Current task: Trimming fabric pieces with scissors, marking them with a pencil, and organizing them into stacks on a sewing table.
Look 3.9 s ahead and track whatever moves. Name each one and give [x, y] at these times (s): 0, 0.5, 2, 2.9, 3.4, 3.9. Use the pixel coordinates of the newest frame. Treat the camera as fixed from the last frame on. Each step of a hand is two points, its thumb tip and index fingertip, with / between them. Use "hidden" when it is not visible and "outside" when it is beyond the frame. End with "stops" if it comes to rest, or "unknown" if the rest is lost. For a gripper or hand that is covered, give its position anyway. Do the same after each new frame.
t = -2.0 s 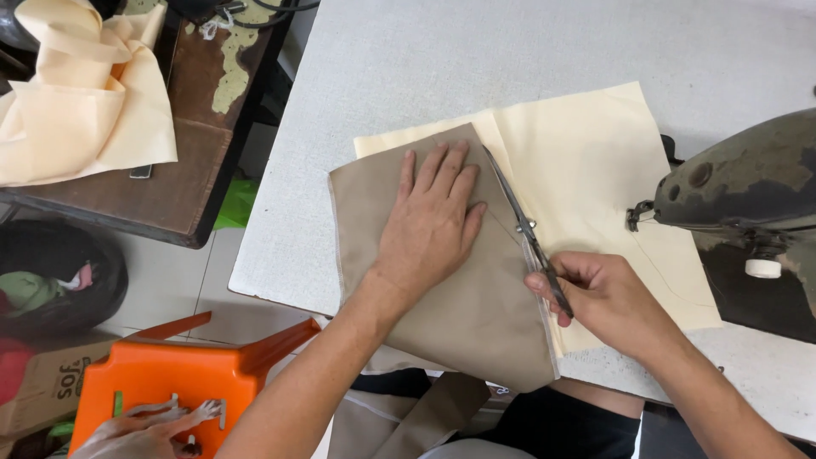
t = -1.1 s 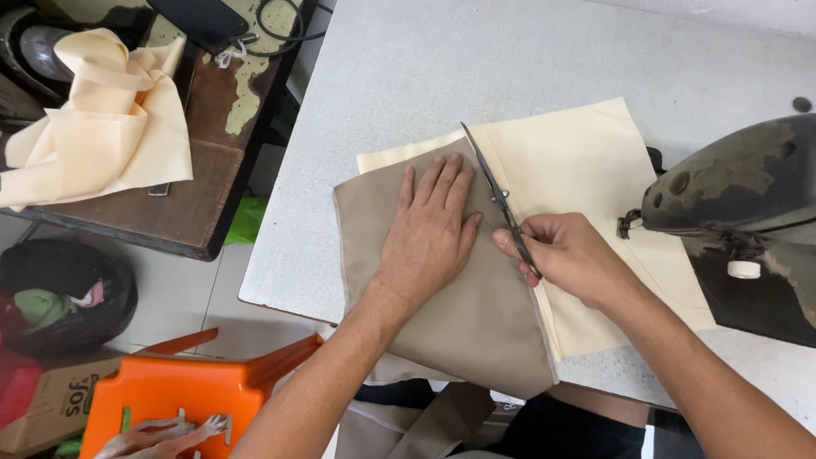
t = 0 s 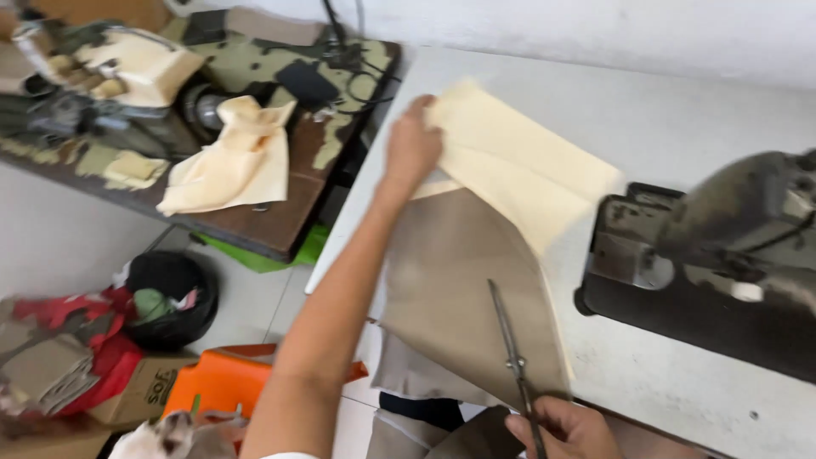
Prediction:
metal tailor scissors: [516, 365] [526, 360] [534, 364] [634, 391] [629, 377] [649, 392]
cream pocket lining piece: [436, 187] [436, 187] [465, 193] [526, 255] [525, 254] [515, 251]
large cream fabric offcut: [516, 166] [544, 181] [303, 170] stops
left hand: [430, 134]/[433, 98] [529, 157]/[489, 136] [468, 247]/[432, 218] [480, 338]/[487, 270] stops
right hand: [509, 417]/[525, 440] [486, 401]/[506, 418] [530, 416]/[543, 441] outside outside/[701, 445] outside

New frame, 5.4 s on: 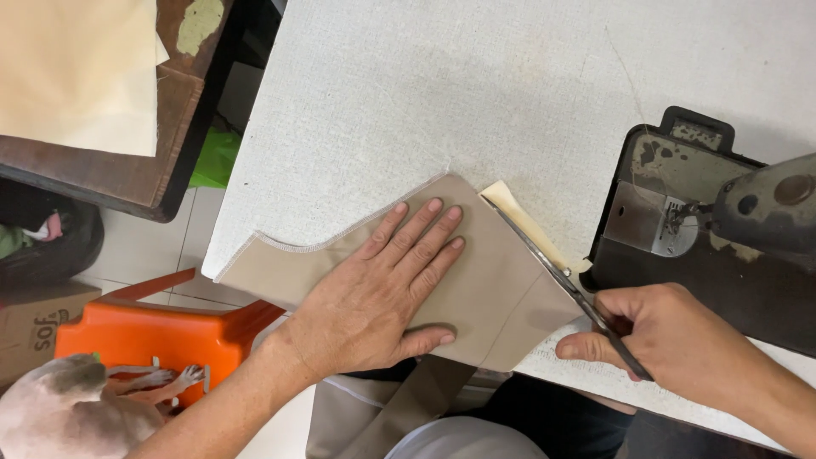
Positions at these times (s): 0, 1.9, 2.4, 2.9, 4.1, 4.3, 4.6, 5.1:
metal tailor scissors: [565, 280] [773, 303] stops
khaki trouser fabric panel: [440, 280] hidden [411, 151] [418, 191] [402, 199] stops
cream pocket lining piece: hidden hidden hidden [526, 238] [505, 306] stops
yellow pencil: hidden hidden hidden hidden [569, 238] [565, 240] [648, 313] outside
right hand: [556, 347]/[582, 359] outside unknown

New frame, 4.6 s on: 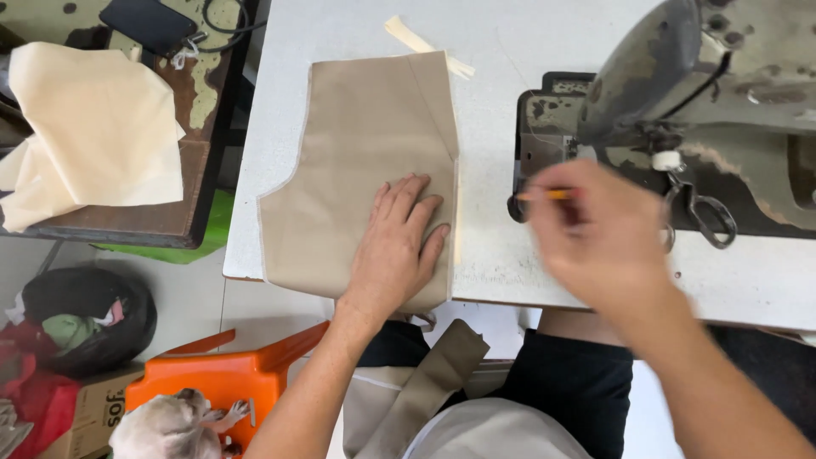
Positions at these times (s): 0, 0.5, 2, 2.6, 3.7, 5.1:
metal tailor scissors: [682, 191] [682, 191] [682, 191] [677, 181] [501, 313] [499, 295]
khaki trouser fabric panel: [366, 179] [366, 179] hidden [414, 371] stops
cream pocket lining piece: [456, 236] [456, 236] [456, 236] [380, 144] [365, 225] [372, 241]
yellow pencil: [548, 195] [767, 234] stops
right hand: [541, 192]/[540, 188] [733, 248]/[755, 217] [481, 213]/[472, 182] [674, 241]/[686, 211] [506, 372]/[513, 394] [506, 354]/[509, 370]

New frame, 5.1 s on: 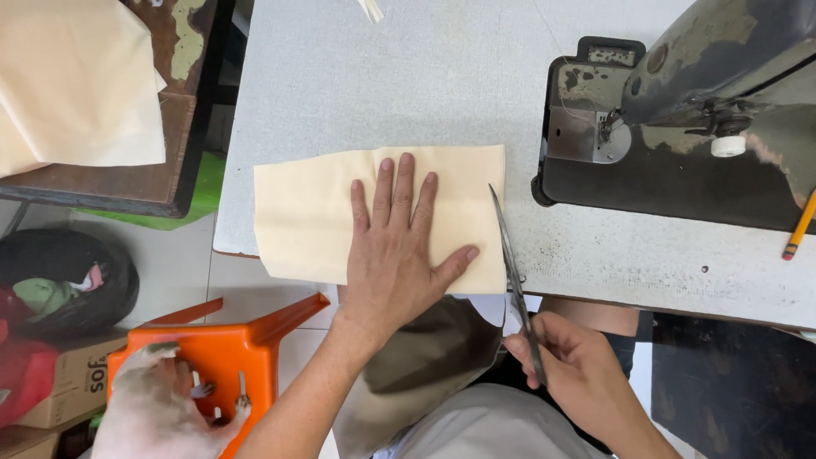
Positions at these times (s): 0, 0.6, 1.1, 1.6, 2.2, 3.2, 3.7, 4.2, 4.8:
metal tailor scissors: [515, 283] [520, 287] [523, 294] [527, 296] [519, 281] [631, 321] [726, 298] [727, 189] [739, 198]
cream pocket lining piece: [380, 219] [384, 227] [382, 209] [385, 201] [381, 194] [401, 203] [488, 178] [488, 178] [530, 238]
small cream corner scrap: hidden hidden [510, 237] [510, 237] [510, 237] [648, 327] hidden hidden hidden
left hand: [477, 251]/[432, 172] [467, 241]/[430, 165] [456, 261]/[452, 177] [444, 265]/[462, 181] [445, 267]/[458, 172] [458, 263]/[470, 171] outside [529, 262]/[535, 228] [542, 269]/[519, 269]
right hand: [518, 345]/[522, 363] [518, 342]/[536, 366] [525, 346]/[555, 373] [541, 358]/[564, 380] [524, 338]/[547, 359] [618, 374]/[592, 379] [704, 347]/[734, 387] [716, 249]/[729, 221] [535, 315]/[518, 302]

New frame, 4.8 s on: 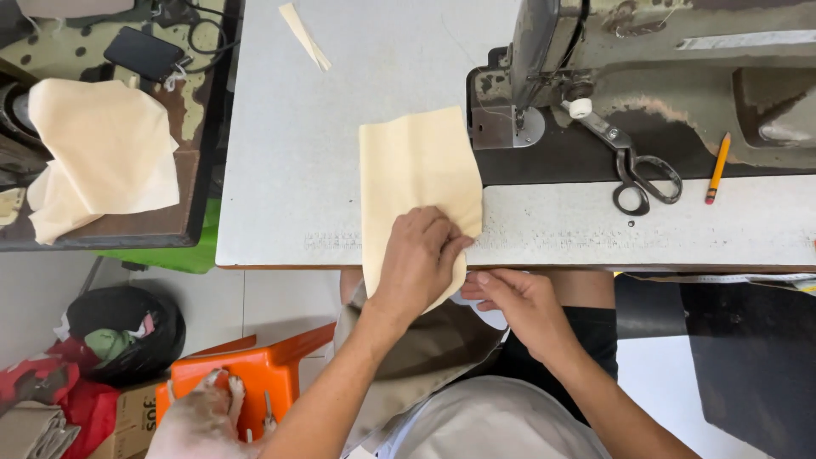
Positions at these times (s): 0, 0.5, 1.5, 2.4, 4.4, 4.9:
cream pocket lining piece: [418, 198] [422, 215] [415, 220] [430, 226] [428, 193] [418, 182]
left hand: [474, 237]/[456, 240] [440, 246]/[440, 256] [295, 215]/[271, 200] [327, 181]/[305, 212] [477, 203]/[465, 156] [491, 216]/[482, 167]
right hand: [475, 279]/[467, 274] [466, 273]/[466, 286] [512, 273]/[511, 296] [539, 264]/[531, 279] outside [612, 111]/[612, 85]

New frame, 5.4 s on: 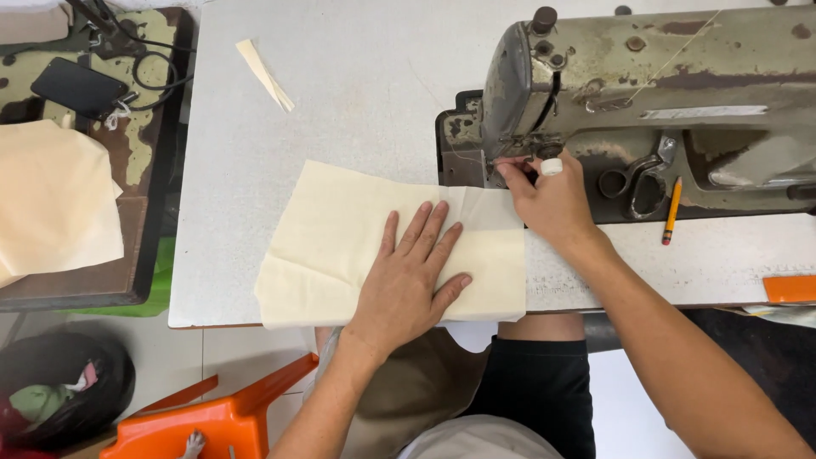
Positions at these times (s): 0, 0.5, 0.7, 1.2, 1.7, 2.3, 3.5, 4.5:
cream pocket lining piece: [393, 249] [399, 237] [395, 244] [398, 241] [401, 244] [402, 243] [401, 242] [410, 225]
left hand: [472, 278]/[460, 224] [471, 245]/[458, 196] [456, 202]/[466, 175] [470, 191]/[485, 170] [483, 172]/[487, 168] [492, 166]/[482, 165] [477, 171]/[486, 169] [459, 224]/[430, 174]
right hand: [504, 171]/[502, 171] [527, 146]/[535, 157] [534, 166]/[548, 177] [536, 187]/[533, 179] [538, 189]/[535, 180] [541, 188]/[537, 181] [539, 189]/[535, 182] [735, 268]/[716, 241]

